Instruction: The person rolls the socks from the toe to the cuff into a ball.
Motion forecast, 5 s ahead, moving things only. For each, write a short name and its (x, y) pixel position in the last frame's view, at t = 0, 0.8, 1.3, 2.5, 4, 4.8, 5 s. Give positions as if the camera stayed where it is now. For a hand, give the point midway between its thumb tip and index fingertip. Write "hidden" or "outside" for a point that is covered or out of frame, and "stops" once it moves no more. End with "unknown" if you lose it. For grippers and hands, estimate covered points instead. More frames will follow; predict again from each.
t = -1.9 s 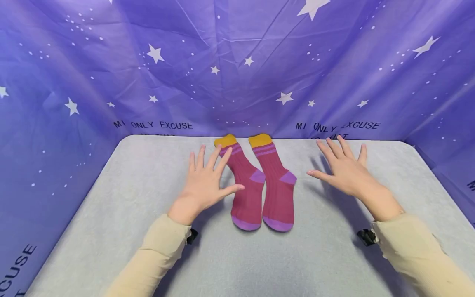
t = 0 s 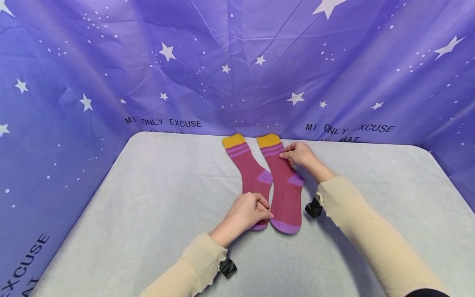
magenta sock with yellow cuff: (284, 184) (274, 176) (253, 174) (253, 180) stops
left hand: (274, 214) (268, 212) (247, 210) (242, 211) (246, 217) stops
right hand: (285, 154) (280, 138) (247, 138) (265, 167) (265, 224) (267, 215) (263, 216)

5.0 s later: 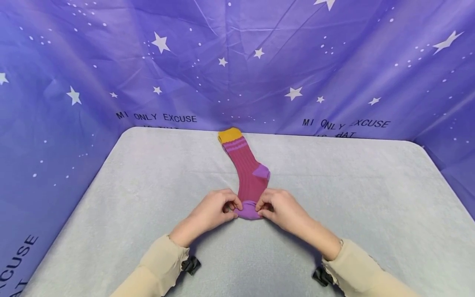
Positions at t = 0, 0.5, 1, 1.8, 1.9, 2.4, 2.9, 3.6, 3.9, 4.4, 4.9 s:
left hand: (242, 213) (242, 210) (243, 203) (246, 200) (246, 203) (245, 199) (245, 192) (242, 202) stops
right hand: (261, 213) (263, 211) (267, 204) (266, 202) (266, 203) (266, 200) (268, 194) (269, 204) stops

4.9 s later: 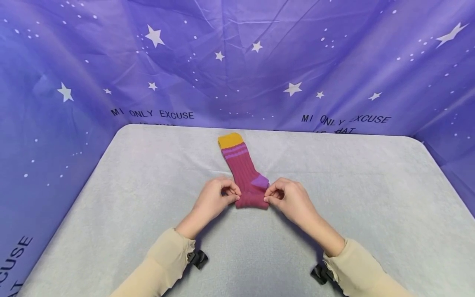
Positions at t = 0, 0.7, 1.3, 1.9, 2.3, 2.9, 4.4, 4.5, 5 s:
magenta sock with yellow cuff: (246, 179) (245, 178) (245, 179) (243, 201) (242, 194) (243, 199) (241, 194) stops
magenta sock with yellow cuff: (246, 180) (245, 179) (245, 180) (243, 201) (242, 195) (243, 200) (242, 196) stops
left hand: (242, 198) (243, 200) (239, 200) (235, 219) (234, 205) (235, 210) (240, 204) stops
right hand: (269, 199) (267, 203) (266, 200) (266, 220) (265, 205) (263, 210) (257, 210) (257, 208) (257, 203)

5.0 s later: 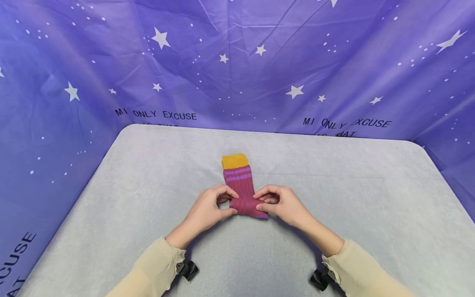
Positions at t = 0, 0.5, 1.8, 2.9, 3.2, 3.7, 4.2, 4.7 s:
magenta sock with yellow cuff: (243, 193) (243, 191) (239, 188) (239, 181) (239, 179) (239, 177) (239, 174) (238, 170)
magenta sock with yellow cuff: (243, 196) (244, 193) (239, 190) (239, 182) (239, 181) (239, 178) (239, 175) (238, 170)
left hand: (241, 207) (239, 201) (229, 196) (230, 187) (230, 184) (230, 178) (232, 177) (231, 172)
right hand: (259, 204) (257, 206) (257, 191) (257, 174) (255, 178) (252, 178) (253, 171) (252, 164)

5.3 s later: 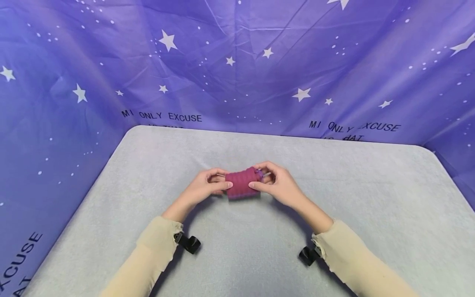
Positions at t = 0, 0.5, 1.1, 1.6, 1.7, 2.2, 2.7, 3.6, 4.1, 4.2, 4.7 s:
magenta sock with yellow cuff: (243, 183) (246, 189) (245, 180) (255, 188) (254, 188) (253, 185) (256, 189) (265, 203) (263, 199) (264, 200) (255, 186)
magenta sock with yellow cuff: (243, 183) (246, 189) (245, 180) (255, 188) (254, 188) (253, 185) (256, 189) (265, 203) (263, 199) (264, 200) (255, 186)
left hand: (234, 181) (242, 188) (243, 183) (254, 186) (255, 186) (255, 183) (259, 186) (271, 203) (268, 201) (266, 202) (258, 182)
right hand: (255, 178) (259, 183) (270, 176) (268, 188) (268, 189) (275, 188) (288, 181) (286, 187) (282, 193) (283, 190) (268, 196)

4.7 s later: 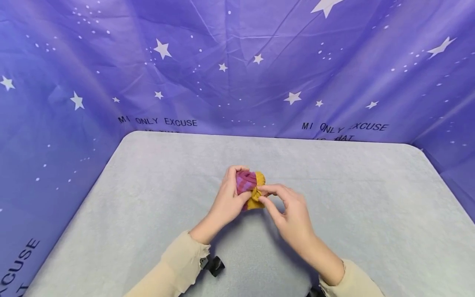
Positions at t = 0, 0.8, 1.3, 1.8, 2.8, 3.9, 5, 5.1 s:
magenta sock with yellow cuff: (249, 186) (247, 192) (246, 191) (243, 178) (247, 171) (257, 186) (249, 181) (251, 181)
magenta sock with yellow cuff: (249, 186) (247, 192) (246, 191) (243, 178) (247, 171) (257, 186) (249, 181) (251, 181)
left hand: (253, 182) (256, 181) (253, 180) (248, 171) (246, 172) (255, 185) (247, 175) (252, 177)
right hand: (262, 195) (271, 190) (263, 200) (256, 196) (260, 189) (276, 181) (266, 189) (269, 187)

